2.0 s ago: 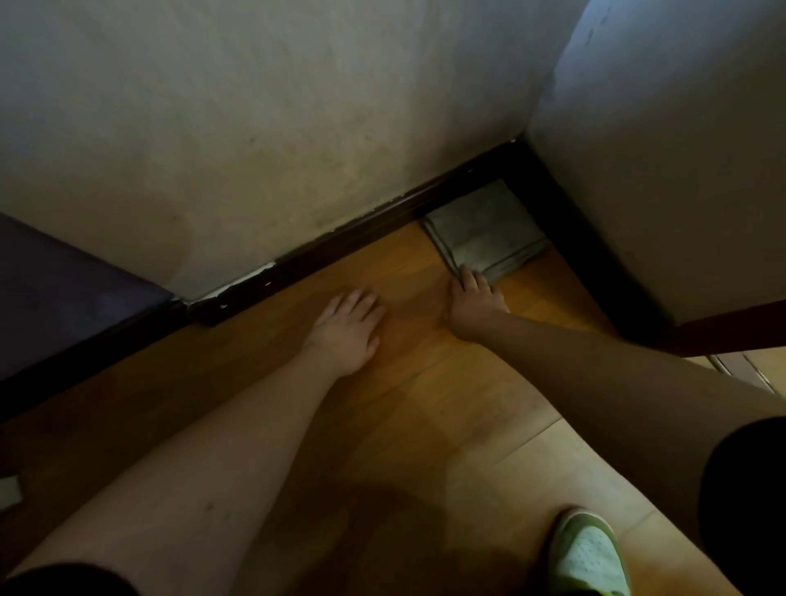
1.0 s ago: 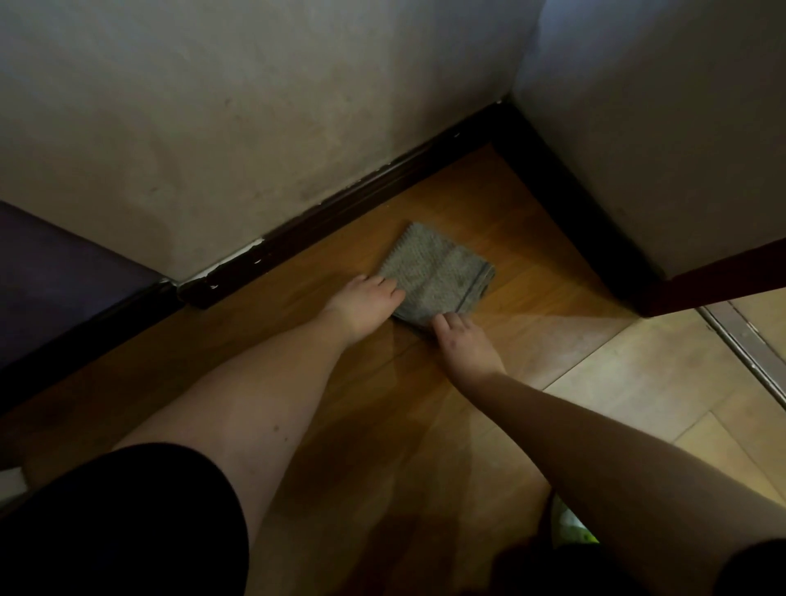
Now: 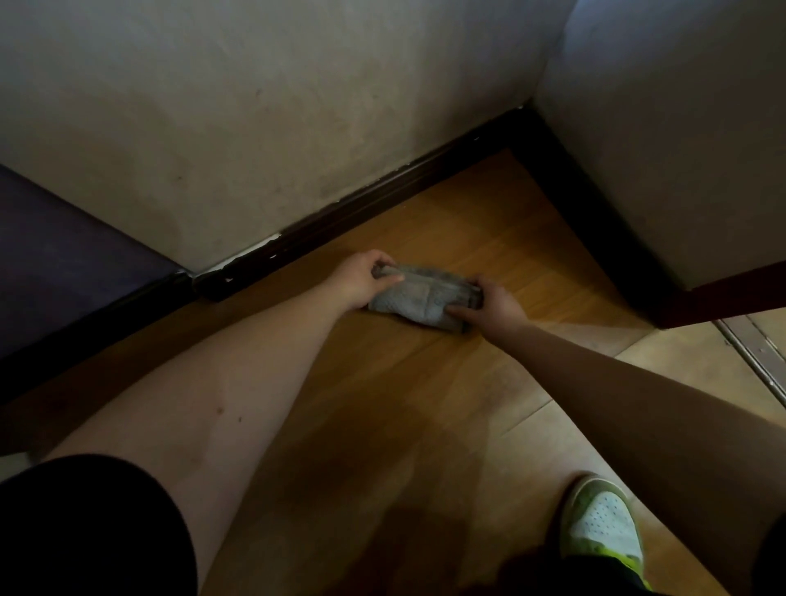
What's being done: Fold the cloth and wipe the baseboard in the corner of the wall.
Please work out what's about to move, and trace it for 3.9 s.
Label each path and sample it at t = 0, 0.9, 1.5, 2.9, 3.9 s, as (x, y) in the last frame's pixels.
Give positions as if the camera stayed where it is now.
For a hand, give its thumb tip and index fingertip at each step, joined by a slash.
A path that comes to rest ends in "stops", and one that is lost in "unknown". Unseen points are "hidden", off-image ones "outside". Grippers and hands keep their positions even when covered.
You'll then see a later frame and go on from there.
gray cleaning cloth: (425, 296) (434, 283) (432, 270) (437, 213) (437, 216)
left hand: (401, 277)/(394, 265) (408, 274)/(402, 254) (423, 247)/(424, 235) (407, 215)/(423, 185) (420, 214)/(414, 191)
right hand: (445, 307)/(461, 283) (452, 305)/(464, 256) (438, 271)/(444, 258) (451, 213)/(438, 192) (447, 220)/(441, 199)

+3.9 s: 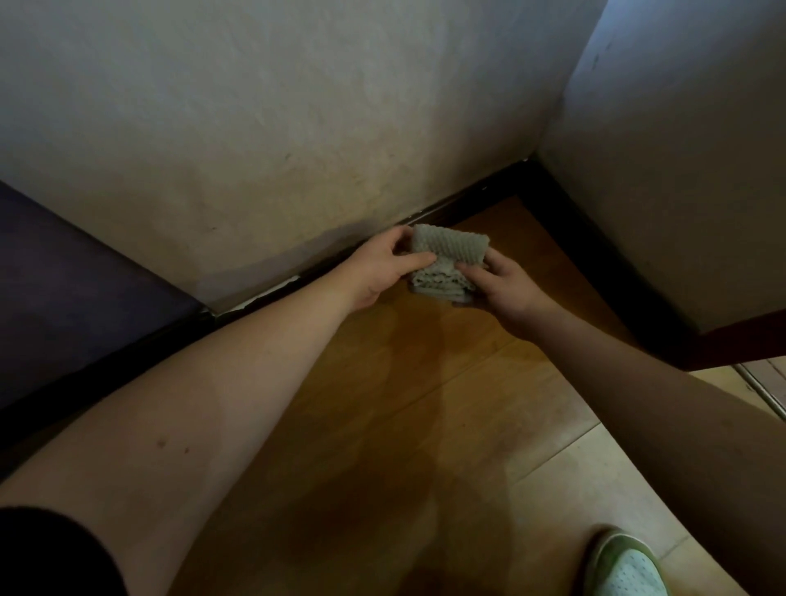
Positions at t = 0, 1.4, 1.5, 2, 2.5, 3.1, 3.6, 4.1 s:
gray cleaning cloth: (448, 261) (455, 262) (451, 262) (372, 283) (274, 334) (149, 434) (72, 434) (54, 426)
left hand: (431, 258)/(426, 237) (442, 269)/(437, 254) (438, 272)/(433, 254) (378, 298)/(357, 282) (276, 359)/(264, 331) (161, 446)/(131, 441) (92, 439)/(60, 453) (74, 424)/(60, 428)
right hand: (457, 264)/(451, 245) (453, 275)/(454, 257) (455, 274)/(452, 253) (375, 298)/(376, 279) (282, 347)/(283, 320) (232, 448)/(223, 405) (238, 447)/(225, 410) (239, 447)/(223, 411)

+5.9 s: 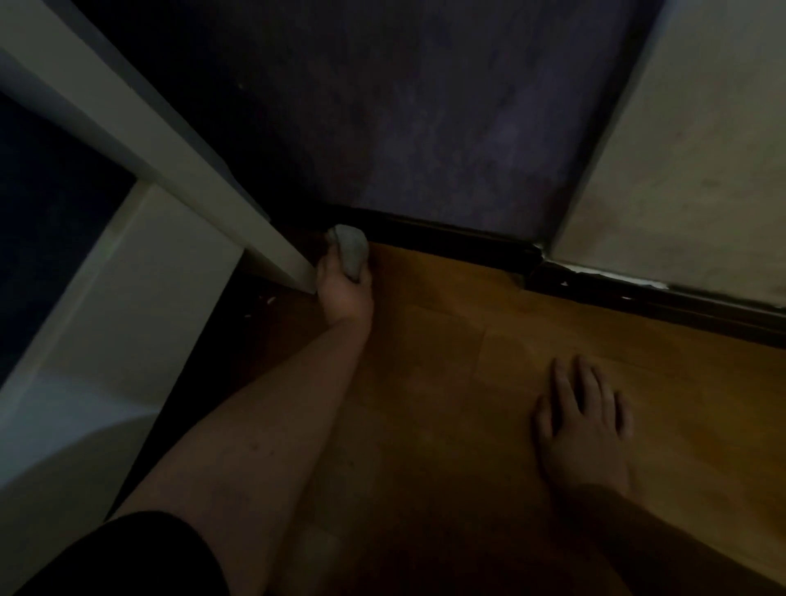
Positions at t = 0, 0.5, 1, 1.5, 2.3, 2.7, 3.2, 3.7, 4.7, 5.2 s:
gray cleaning cloth: (350, 249) (393, 240) (503, 264) (343, 224) (417, 229) (503, 257) (518, 262) (628, 395) (738, 453) outside
left hand: (362, 266)/(337, 243) (414, 255)/(384, 230) (523, 282)/(491, 250) (360, 241)/(330, 222) (438, 238)/(409, 222) (522, 277)/(495, 244) (531, 288)/(511, 247) (616, 416)/(631, 374) (747, 435)/(740, 415) (772, 459)/(771, 397)
right hand: (547, 400)/(564, 361) (547, 397)/(560, 362) (548, 397)/(561, 363) (553, 395)/(564, 362) (545, 401)/(561, 366) (549, 408)/(565, 363) (598, 383)/(619, 352) (760, 349)/(684, 325) (777, 468)/(740, 436) outside

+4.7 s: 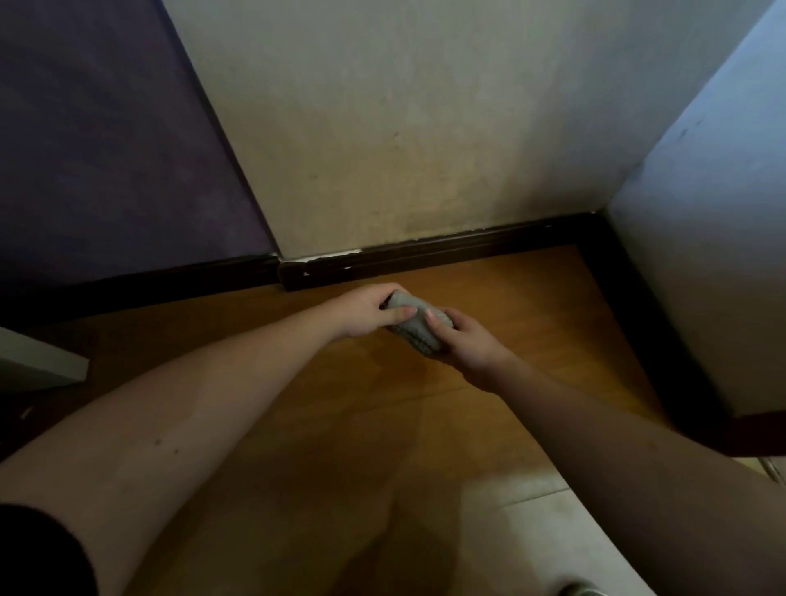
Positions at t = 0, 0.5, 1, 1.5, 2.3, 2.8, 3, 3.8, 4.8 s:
gray cleaning cloth: (418, 322) (517, 289) (583, 278) (587, 258) (527, 257) (502, 262) (563, 257) (461, 264) (337, 285)
left hand: (416, 309)/(414, 303) (440, 319)/(434, 289) (425, 394)/(431, 326) (425, 395)/(432, 327) (424, 397)/(433, 327) (425, 396)/(433, 327) (425, 396)/(433, 326) (341, 385)/(332, 339) (277, 394)/(244, 370)
right hand: (422, 315)/(418, 314) (507, 296)/(527, 290) (573, 285)/(598, 274) (580, 263)/(602, 254) (521, 265)/(540, 254) (497, 273)/(513, 253) (553, 263)/(568, 257) (449, 269)/(476, 259) (325, 293)/(352, 279)

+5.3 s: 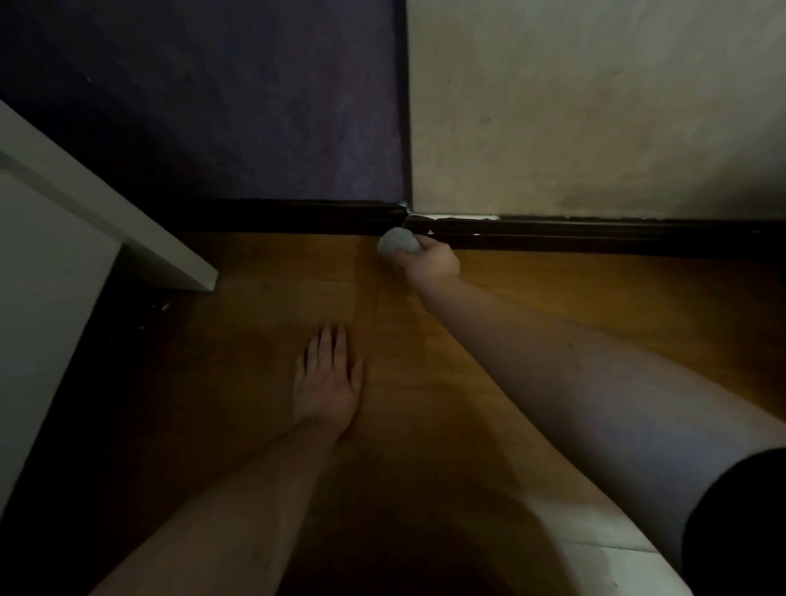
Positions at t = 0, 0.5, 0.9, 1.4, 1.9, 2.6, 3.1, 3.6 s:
gray cleaning cloth: (399, 246) (610, 262) outside outside (772, 244) (695, 250) (589, 241) (455, 232)
left hand: (358, 359)/(337, 327) (466, 347)/(464, 308) (506, 354)/(515, 314) (504, 355)/(515, 314) (504, 353)/(515, 316) (499, 355)/(515, 318) (436, 339)/(436, 303) (388, 346)/(377, 303)
right hand: (395, 247)/(408, 234) (600, 270)/(621, 252) outside outside (757, 255)/outside (687, 257)/(719, 243) (576, 247)/(605, 234) (439, 239)/(467, 223)

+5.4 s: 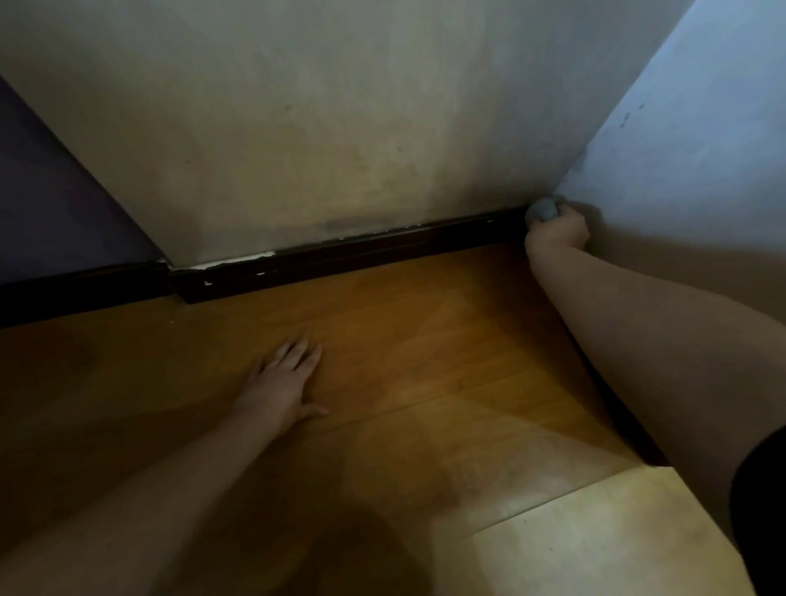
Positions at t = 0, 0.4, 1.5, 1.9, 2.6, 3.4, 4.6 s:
gray cleaning cloth: (543, 213) (535, 210) (428, 231) (342, 246) (167, 285) (267, 288) (355, 296)
left hand: (328, 406)/(320, 338) (327, 405)/(318, 341) (270, 401)/(250, 345) (240, 411)/(227, 356) (172, 454)/(161, 404) (225, 294)/(250, 292) (349, 294)/(345, 281)
right hand: (538, 218)/(548, 210) (528, 217)/(535, 205) (416, 241)/(436, 225) (329, 257)/(350, 235) (153, 309)/(169, 269) (269, 303)/(282, 271) (365, 308)/(370, 284)

